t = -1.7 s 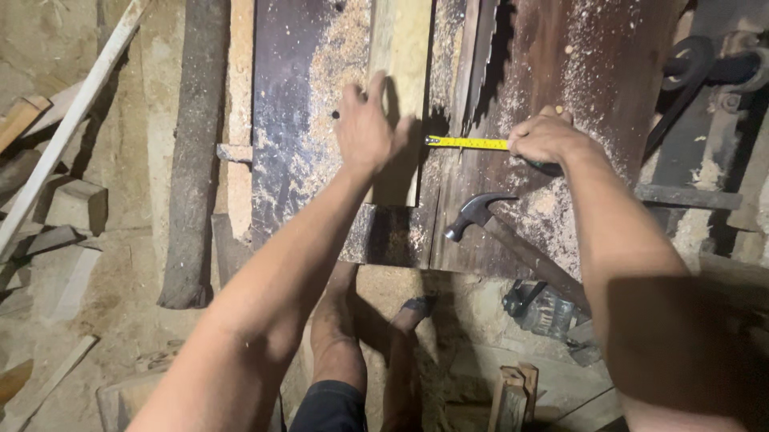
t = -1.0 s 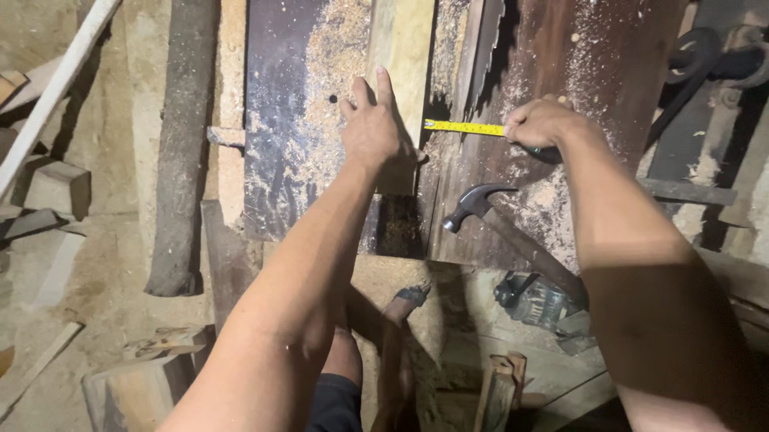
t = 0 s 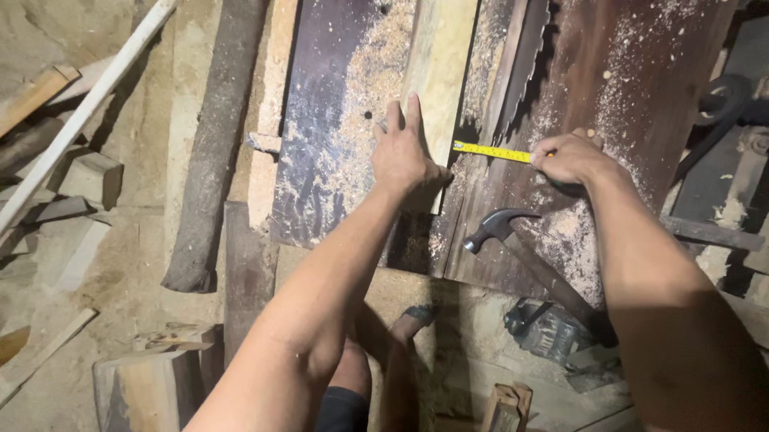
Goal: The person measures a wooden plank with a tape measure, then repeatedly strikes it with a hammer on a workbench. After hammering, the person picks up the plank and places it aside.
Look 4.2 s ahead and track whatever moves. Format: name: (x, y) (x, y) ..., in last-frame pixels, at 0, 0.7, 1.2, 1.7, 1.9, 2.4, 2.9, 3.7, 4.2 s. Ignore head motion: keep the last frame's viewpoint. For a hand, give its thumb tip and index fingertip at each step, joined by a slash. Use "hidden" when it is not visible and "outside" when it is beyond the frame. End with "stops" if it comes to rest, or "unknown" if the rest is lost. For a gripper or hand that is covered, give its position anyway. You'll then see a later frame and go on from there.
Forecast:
black and orange tape measure: (564, 179) (566, 179) (565, 179) (566, 178) (566, 178) (565, 179) (564, 179) (552, 186) (556, 199)
left hand: (446, 182)/(407, 93) (448, 182)/(411, 92) (438, 180)/(409, 93) (445, 177)/(408, 91) (444, 181)/(408, 94) (443, 175)/(409, 89) (437, 180)/(428, 99) (419, 150)/(428, 98) (422, 147)/(429, 99)
right hand: (532, 162)/(528, 159) (531, 161)/(528, 157) (535, 166)/(528, 163) (535, 163)/(527, 162) (533, 161)/(527, 162) (534, 163)/(527, 163) (532, 160)/(527, 159) (527, 181)/(546, 166) (524, 235)/(544, 228)

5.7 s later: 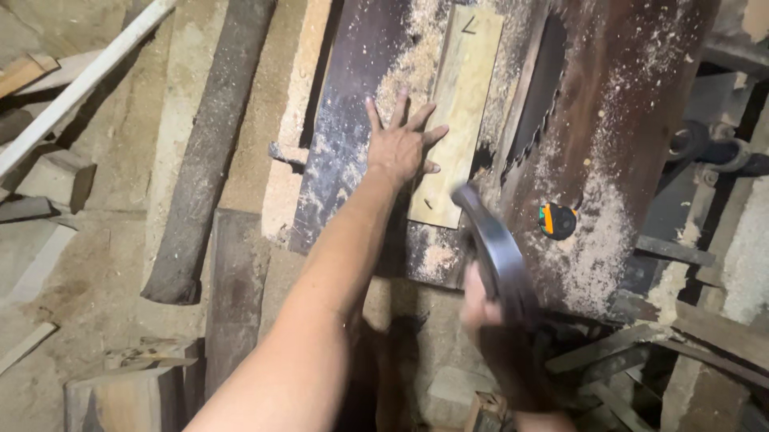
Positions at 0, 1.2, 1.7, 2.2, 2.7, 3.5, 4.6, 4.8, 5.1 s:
claw hammer with wooden handle: (490, 266) (470, 239) (455, 250) (488, 246) (498, 181) (531, 86) (551, 50) (492, 55) (495, 69)
left hand: (437, 174)/(447, 129) (433, 170)/(446, 128) (436, 169)/(445, 123) (436, 171)/(444, 126) (434, 172)/(442, 129) (435, 172)/(446, 122) (430, 146)/(445, 119) stops
right hand: (477, 265)/(489, 243) (452, 242)/(457, 226) (437, 247)/(442, 234) (465, 262)/(466, 260) (486, 176)/(481, 178) (504, 109)/(514, 103) (517, 73)/(531, 63) (478, 66)/(500, 57) (480, 71)/(506, 61)

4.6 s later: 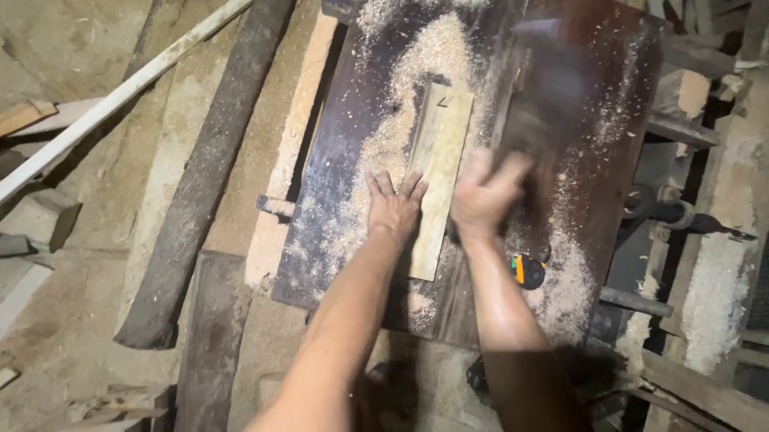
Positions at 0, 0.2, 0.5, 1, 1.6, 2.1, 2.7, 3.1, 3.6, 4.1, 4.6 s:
black and orange tape measure: (529, 271) (529, 271) (529, 271) (529, 271) (529, 271) (529, 271) (529, 271) (529, 271) (529, 271) (509, 271) (396, 279)
claw hammer with wooden handle: (511, 138) (463, 134) (465, 150) (459, 146) (488, 221) (451, 319) (474, 324) (479, 324) (470, 301) (475, 317) (456, 300)
left hand: (410, 202)/(425, 177) (411, 203)/(424, 177) (412, 206)/(423, 180) (413, 205)/(422, 178) (403, 202)/(422, 178) (398, 197)/(420, 178) (437, 275)/(410, 197) (432, 276)/(419, 199) (409, 283)/(402, 217) (416, 271)/(393, 219) (421, 270)/(408, 261)
right hand: (484, 151)/(496, 142) (452, 138)/(471, 131) (453, 146)/(475, 139) (447, 152)/(460, 151) (477, 232)/(470, 239) (436, 323)/(445, 320) (462, 325)/(467, 327) (465, 327)/(477, 326) (465, 305)/(477, 306) (488, 274)/(519, 249) (437, 326)/(465, 294)

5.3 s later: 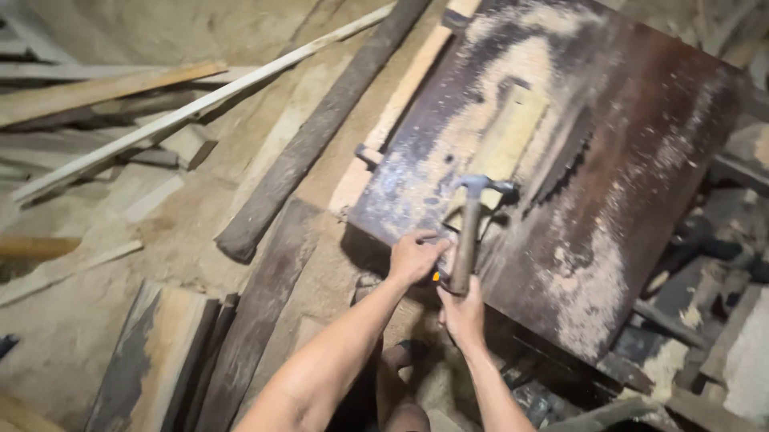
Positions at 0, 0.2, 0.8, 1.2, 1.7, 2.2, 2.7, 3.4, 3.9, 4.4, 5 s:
black and orange tape measure: (437, 274) (410, 263) (396, 247) (439, 265) (611, 282) outside hidden hidden hidden hidden hidden
claw hammer with wooden handle: (465, 244) (427, 229) (410, 236) (457, 240) (636, 273) outside hidden hidden hidden hidden outside
left hand: (446, 245)/(434, 239) (426, 246)/(417, 228) (416, 235)/(407, 226) (459, 251)/(454, 247) (638, 269)/(622, 284) outside unknown
right hand: (439, 288)/(452, 282) (414, 269)/(423, 262) (393, 270)/(403, 255) (431, 299)/(459, 276) (607, 328)/(638, 322) unknown

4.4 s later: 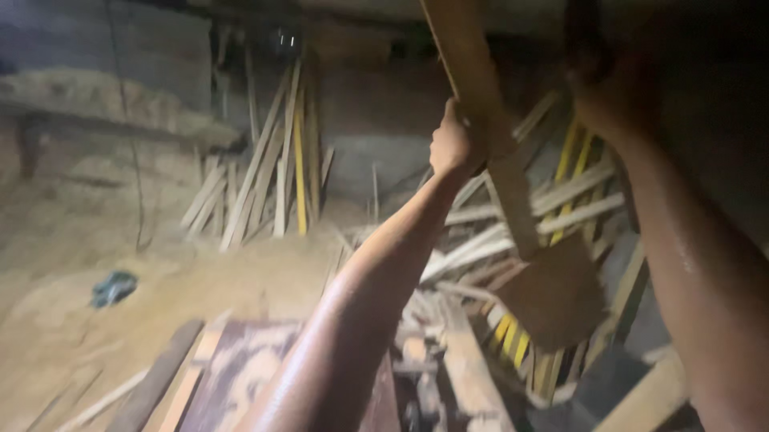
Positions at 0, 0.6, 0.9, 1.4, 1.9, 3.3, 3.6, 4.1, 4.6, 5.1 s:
claw hammer with wooden handle: (589, 66) (411, 306) (362, 346) (346, 350) (365, 395) outside outside hidden hidden hidden
long wooden board with square end panel: (505, 168) (347, 320) (317, 334) (293, 336) (287, 340) outside stops
left hand: (482, 111)/(465, 104) (338, 311)/(332, 286) (285, 338)/(292, 333) (267, 350)/(264, 344) (287, 377)/(266, 341) outside outside unknown
right hand: (569, 69)/(593, 56) (390, 288)/(402, 289) (356, 329)/(361, 325) (331, 330)/(334, 323) (339, 363)/(335, 358) outside outside unknown

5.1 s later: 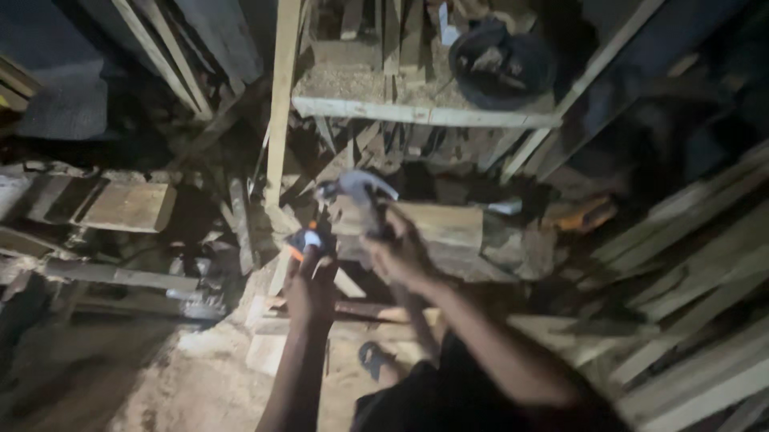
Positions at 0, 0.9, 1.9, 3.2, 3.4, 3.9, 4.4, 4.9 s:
black and orange tape measure: (308, 242) (383, 154) hidden hidden hidden hidden hidden hidden
claw hammer with wooden handle: (389, 246) (456, 155) (511, 111) hidden hidden hidden hidden hidden
left hand: (308, 250)/(312, 238) (388, 161)/(381, 163) (465, 99)/(456, 98) (382, 168)/(346, 166) (314, 261)/(267, 273) outside outside outside
right hand: (362, 239)/(366, 226) (454, 125)/(444, 144) (488, 101)/(483, 84) (377, 150)/(360, 141) (313, 239)/(296, 233) outside outside outside

